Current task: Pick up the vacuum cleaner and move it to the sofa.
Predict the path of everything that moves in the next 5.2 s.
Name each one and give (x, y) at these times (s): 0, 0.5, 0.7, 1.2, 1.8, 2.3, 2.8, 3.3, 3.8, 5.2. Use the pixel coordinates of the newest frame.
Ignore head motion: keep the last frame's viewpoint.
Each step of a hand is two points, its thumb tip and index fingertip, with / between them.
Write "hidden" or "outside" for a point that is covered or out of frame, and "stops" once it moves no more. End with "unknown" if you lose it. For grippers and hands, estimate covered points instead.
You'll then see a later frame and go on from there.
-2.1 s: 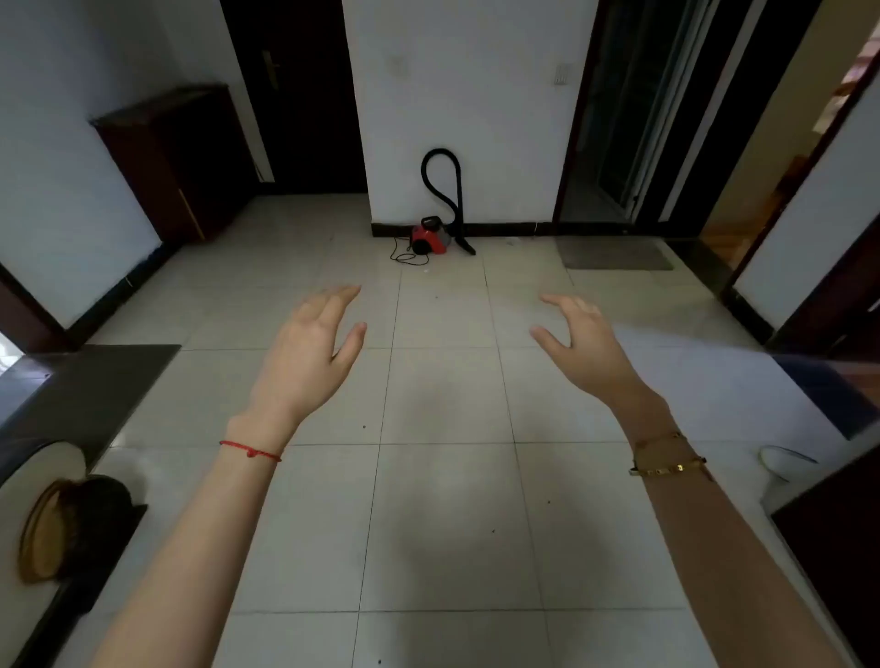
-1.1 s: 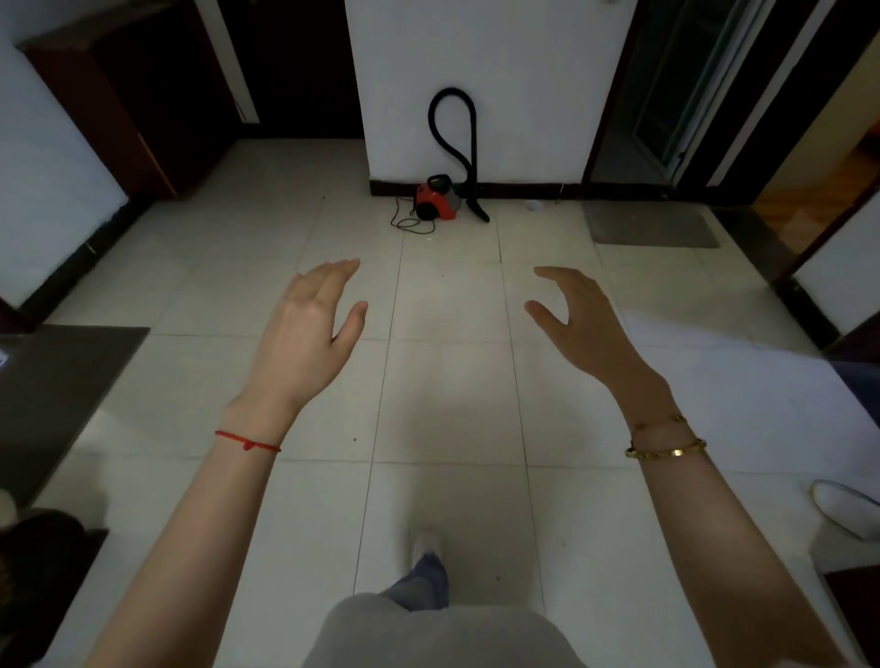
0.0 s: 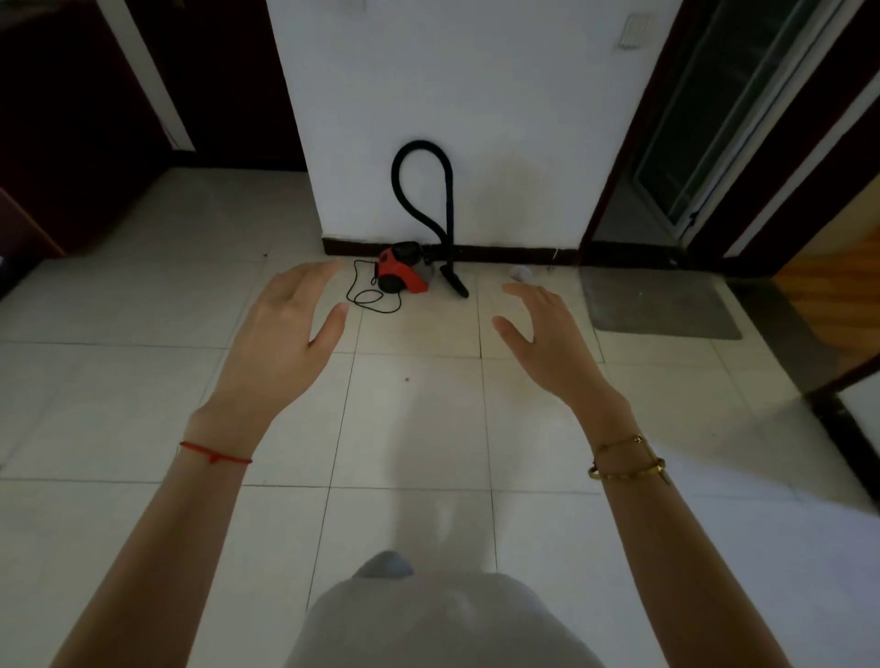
black vacuum hose with wand and nozzle: (448, 223) (448, 223) (448, 223) (448, 223) (448, 223) (448, 223) (448, 223) (448, 223) (448, 223) (461, 211)
left hand: (340, 304)/(334, 262) (354, 175)/(350, 152) (350, 129)/(346, 110) (360, 90)/(358, 76) (374, 78)/(370, 67) (370, 80)/(367, 71) (367, 108)/(366, 102) (371, 190)/(371, 187) (379, 238)/(380, 234) (373, 257)/(379, 253)
right hand: (496, 317)/(504, 283) (447, 197)/(452, 182) (429, 151)/(435, 138) (424, 113)/(429, 106) (432, 97)/(434, 91) (427, 99)/(430, 94) (424, 124)/(428, 121) (425, 193)/(430, 186) (420, 226)/(429, 214) (437, 217)/(452, 207)

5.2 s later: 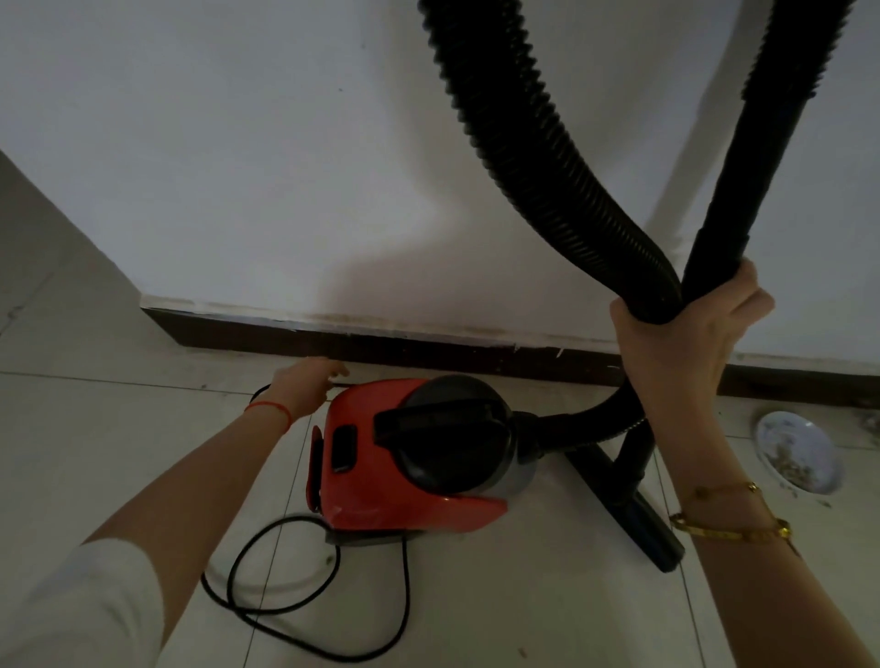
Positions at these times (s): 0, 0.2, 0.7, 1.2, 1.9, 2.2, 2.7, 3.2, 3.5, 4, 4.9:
red and black canister vacuum cleaner: (415, 455) (415, 455) (415, 455) (415, 455) (415, 455) (415, 455) (423, 459) (425, 457) (417, 469) (399, 622) hidden
black vacuum hose with wand and nozzle: (708, 262) (713, 267) (711, 266) (710, 268) (681, 257) (674, 260) (655, 256) (636, 258) (644, 254) hidden hidden
black power plug with cord: (338, 386) (338, 386) (338, 386) (315, 387) (382, 315) (457, 318) (487, 384) (504, 397) (510, 406) hidden hidden
left hand: (320, 388)/(344, 371) (329, 393)/(345, 369) (340, 400)/(343, 372) (333, 395)/(331, 373) (369, 338)/(370, 325) (447, 395)/(447, 364) (443, 431)/(454, 365) (456, 424)/(447, 406) (451, 432)/(442, 412) unknown
right hand: (624, 307)/(725, 262) (623, 306)/(729, 260) (617, 305)/(721, 256) (616, 305)/(714, 258) (599, 305)/(689, 267) (608, 304)/(671, 283) (607, 309)/(664, 291) (623, 310)/(646, 284) (637, 302)/(663, 264) unknown

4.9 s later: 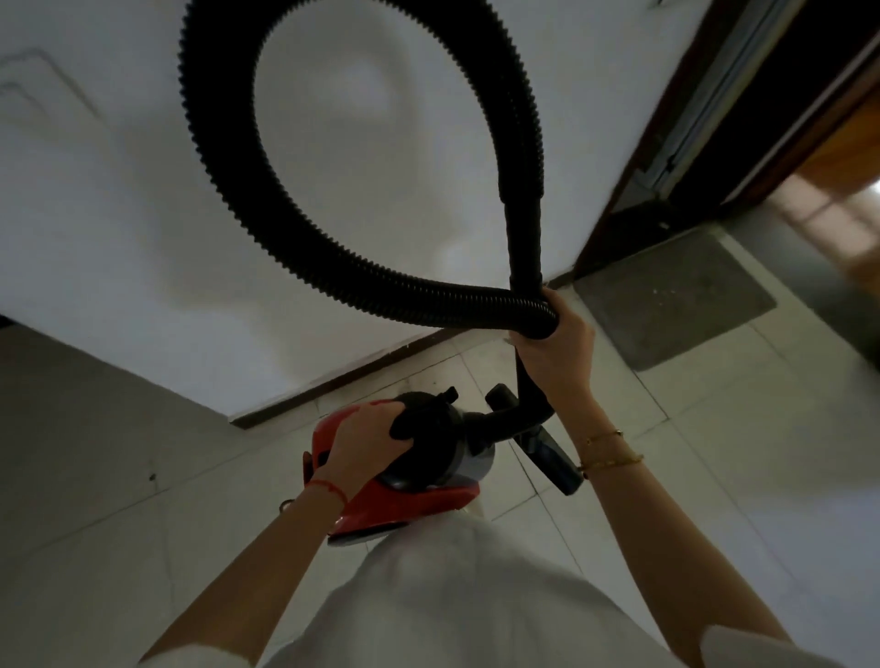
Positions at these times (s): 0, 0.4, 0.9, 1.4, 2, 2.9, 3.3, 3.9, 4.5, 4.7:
red and black canister vacuum cleaner: (399, 461) (461, 479) (626, 596) outside outside hidden hidden hidden hidden hidden
black vacuum hose with wand and nozzle: (525, 287) (703, 391) outside outside hidden hidden hidden hidden hidden hidden
black power plug with cord: (448, 397) (554, 456) outside outside outside hidden hidden hidden hidden hidden
left hand: (409, 426)/(403, 427) (500, 464)/(491, 463) (731, 657)/(722, 652) outside outside unknown
right hand: (508, 327)/(528, 291) (667, 423)/(700, 395) outside outside unknown

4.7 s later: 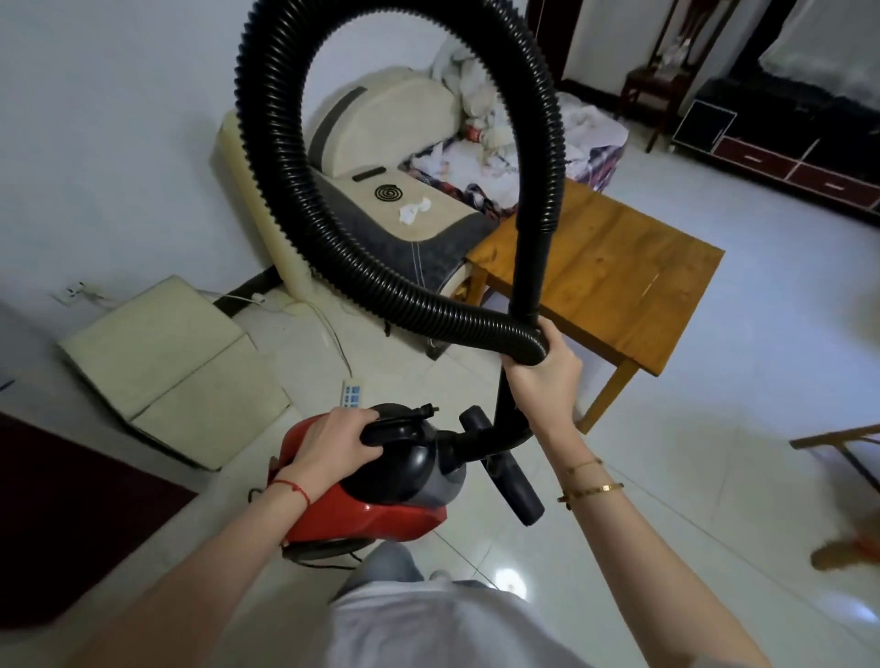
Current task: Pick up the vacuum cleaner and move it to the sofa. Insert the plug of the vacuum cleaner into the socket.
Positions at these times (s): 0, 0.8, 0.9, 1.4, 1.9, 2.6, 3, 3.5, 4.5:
red and black canister vacuum cleaner: (369, 474) (404, 323) (409, 325) (416, 355) (416, 370) (414, 366) (406, 362) stops
black vacuum hose with wand and nozzle: (524, 310) (499, 207) (497, 216) (476, 282) (469, 304) (460, 308) (457, 299) (456, 311) (456, 311)
black power plug with cord: (426, 410) (443, 273) (444, 278) (440, 325) (437, 342) (427, 342) (409, 339) (389, 333) (345, 382)
left hand: (376, 444)/(378, 434) (413, 289)/(415, 283) (416, 293)/(418, 288) (420, 336)/(421, 334) (420, 351)/(421, 348) (425, 346)/(419, 345) (407, 339)/(407, 345) (391, 352)/(386, 359) (353, 406)/(338, 401)
right hand: (503, 345)/(515, 315) (485, 216)/(496, 200) (483, 224)/(493, 211) (464, 291)/(473, 282) (457, 314)/(466, 304) (441, 316)/(463, 302) (429, 323)/(445, 306) (392, 339)/(398, 343) (346, 383)/(353, 383)

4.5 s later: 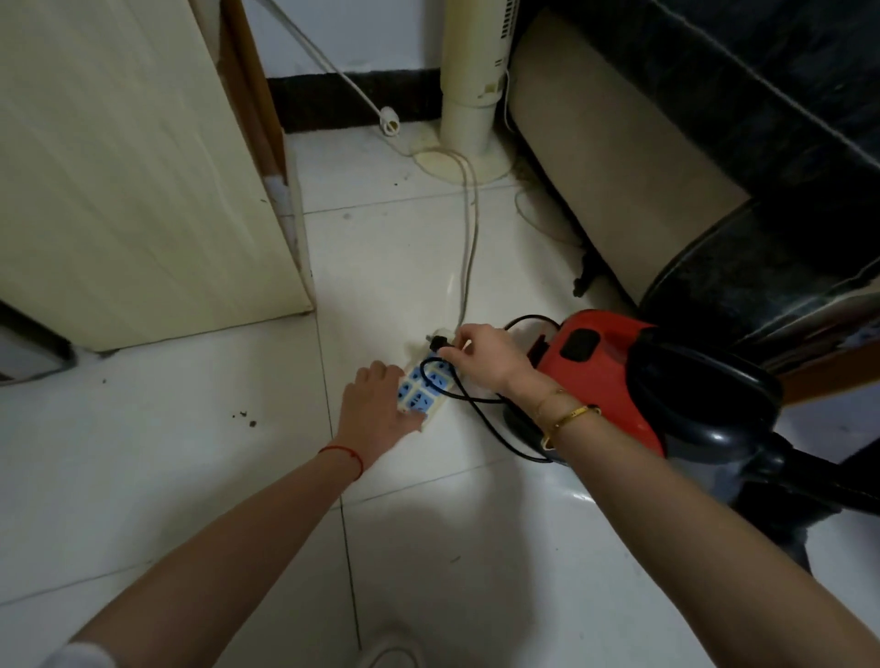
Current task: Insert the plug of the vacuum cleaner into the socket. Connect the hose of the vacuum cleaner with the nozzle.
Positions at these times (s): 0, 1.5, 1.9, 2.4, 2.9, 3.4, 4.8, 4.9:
black power plug with cord: (439, 343) (357, 372) (355, 363) (359, 360) (357, 368) (355, 380) (370, 388) (370, 388)
left hand: (422, 413)/(399, 377) (376, 403)/(343, 371) (375, 405)/(343, 371) (375, 405)/(340, 371) (376, 406)/(342, 374) (376, 406)/(342, 371) (603, 379)/(607, 344) (604, 382)/(605, 344)
right hand: (438, 346)/(456, 356) (359, 367)/(362, 359) (352, 363)/(350, 351) (354, 361)/(358, 344) (355, 366)/(355, 350) (356, 367)/(362, 364) (814, 343)/(808, 328) outside

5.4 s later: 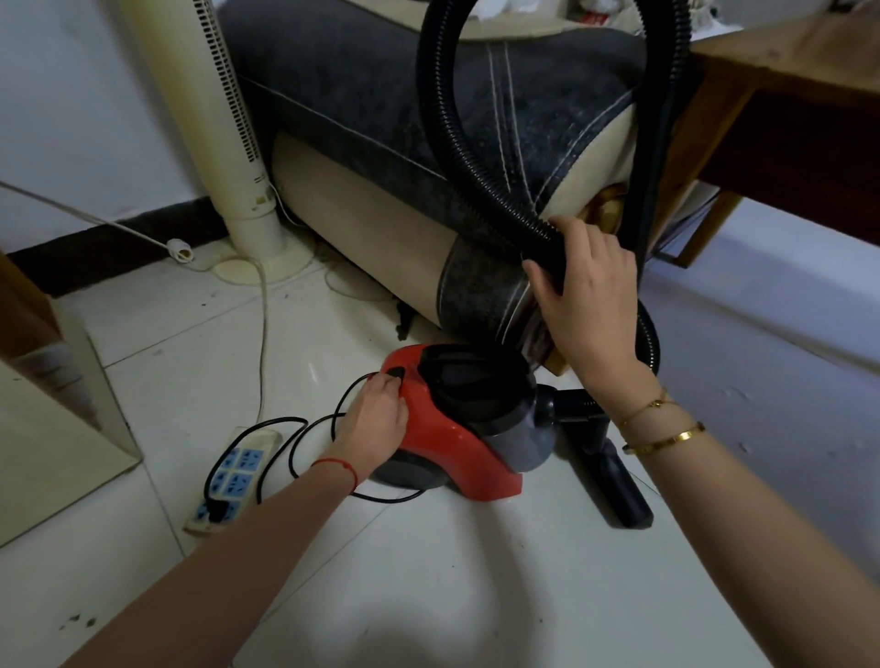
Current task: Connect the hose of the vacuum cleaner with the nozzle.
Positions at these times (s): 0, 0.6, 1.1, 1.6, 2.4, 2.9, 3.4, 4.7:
black vacuum hose with wand and nozzle: (633, 237) (629, 240) (655, 179) (658, 165) (659, 101) outside (835, 22) (696, 376)
left hand: (401, 394)/(398, 371) (392, 393)/(397, 369) (428, 270)/(434, 273) (590, 141)/(613, 120) (678, 17)/(681, 36) outside outside (713, 384)/(668, 341)
right hand: (534, 257)/(556, 220) (515, 257)/(537, 222) (564, 197)/(591, 174) (632, 157)/(673, 131) (628, 167)/(641, 177) (780, 22)/(759, 44) (869, 104)/(791, 60) (683, 389)/(664, 362)

